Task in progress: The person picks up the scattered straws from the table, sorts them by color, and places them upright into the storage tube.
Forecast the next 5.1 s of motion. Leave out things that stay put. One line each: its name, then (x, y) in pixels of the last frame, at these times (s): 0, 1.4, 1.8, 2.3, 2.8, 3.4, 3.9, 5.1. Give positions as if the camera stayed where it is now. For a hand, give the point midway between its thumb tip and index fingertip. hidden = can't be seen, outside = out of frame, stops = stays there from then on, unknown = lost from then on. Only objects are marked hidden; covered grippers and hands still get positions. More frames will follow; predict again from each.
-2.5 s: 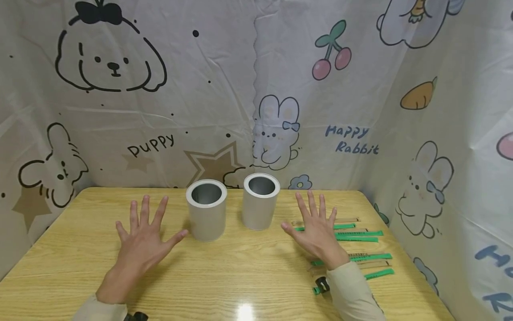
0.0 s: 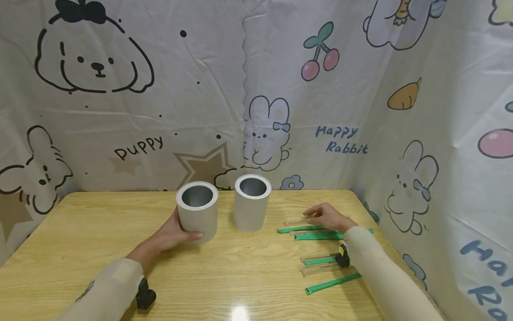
brown paper-wrapped straw: (313, 220) (312, 188) (267, 142) (212, 175) (184, 186) stops
brown paper-wrapped straw: (321, 233) (321, 233) (321, 233) (321, 233) (321, 233) (321, 233) (321, 233) (315, 212)
right hand: (303, 216) (296, 176) (265, 140) (211, 175) (233, 173) (289, 194) (313, 220) (312, 212)

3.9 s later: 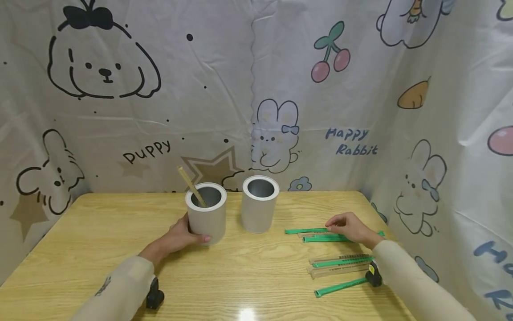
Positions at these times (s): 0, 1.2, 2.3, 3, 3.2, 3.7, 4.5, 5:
brown paper-wrapped straw: (327, 234) (327, 221) (218, 168) (196, 187) stops
brown paper-wrapped straw: (341, 258) (341, 258) (341, 258) (341, 258) (341, 258) (341, 258) (340, 269) (341, 252)
right hand: (323, 225) (322, 216) (219, 171) (248, 185) (265, 198) (305, 229) (337, 257) (338, 245)

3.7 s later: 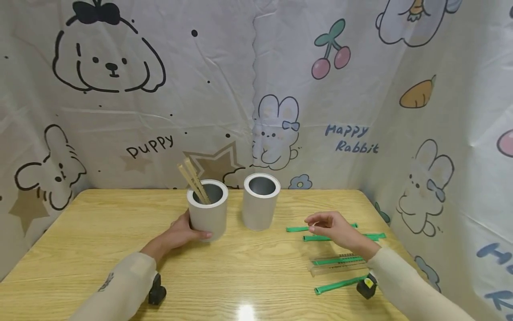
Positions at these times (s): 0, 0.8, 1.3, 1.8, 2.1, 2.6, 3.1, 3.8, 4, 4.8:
brown paper-wrapped straw: (342, 256) (339, 256) (341, 242) (308, 183) (272, 153) (221, 161) (208, 179) stops
right hand: (306, 223) (337, 251) (338, 239) (306, 182) (269, 154) (222, 160) (222, 171) (284, 207) (302, 220) (343, 259)

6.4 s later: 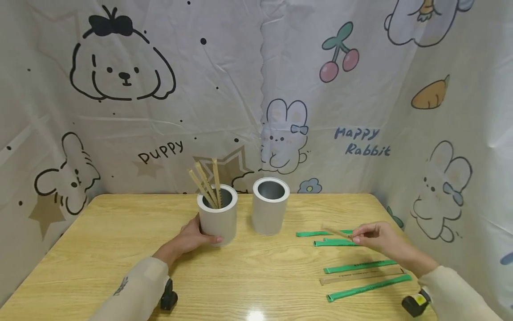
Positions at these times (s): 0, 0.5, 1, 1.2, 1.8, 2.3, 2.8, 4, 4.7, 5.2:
brown paper-wrapped straw: (354, 240) (313, 170) (247, 142) (230, 158) (218, 183) stops
brown paper-wrapped straw: (362, 276) (362, 276) (362, 276) (362, 276) (362, 276) (362, 276) (362, 276) (363, 269) (334, 215) (279, 172)
right hand: (348, 236) (309, 173) (247, 149) (231, 160) (246, 186) (290, 209) (332, 244) (356, 265) (330, 211) (279, 172)

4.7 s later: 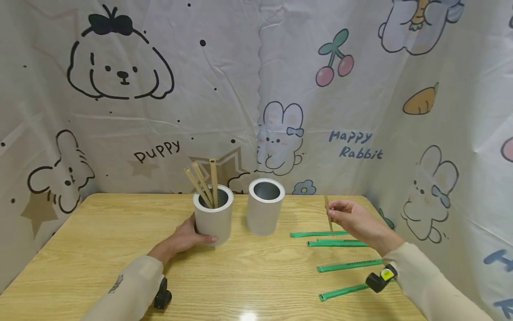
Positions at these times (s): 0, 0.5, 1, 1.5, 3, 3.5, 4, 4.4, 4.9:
brown paper-wrapped straw: (329, 214) (277, 173) (246, 158) (228, 172) (219, 183) stops
right hand: (324, 211) (276, 173) (248, 157) (229, 173) (238, 191) (245, 204) (253, 216) (263, 224) (273, 227)

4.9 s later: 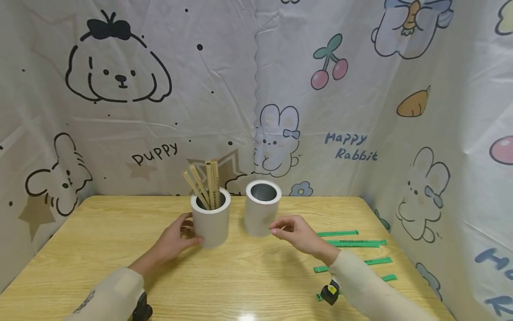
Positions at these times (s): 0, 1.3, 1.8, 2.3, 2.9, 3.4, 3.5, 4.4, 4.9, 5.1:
green paper-wrapped straw: (327, 234) (327, 234) (327, 234) (327, 234) (327, 234) (327, 234) (327, 234) (326, 227) (328, 197) (326, 167)
left hand: (201, 225) (198, 238) (205, 240) (220, 242) (242, 235) (248, 226) (249, 224) (255, 211) stops
right hand: (270, 228) (292, 230) (301, 227) (306, 226) (314, 223) (319, 224) (319, 225) (319, 231) (315, 202) (316, 173)

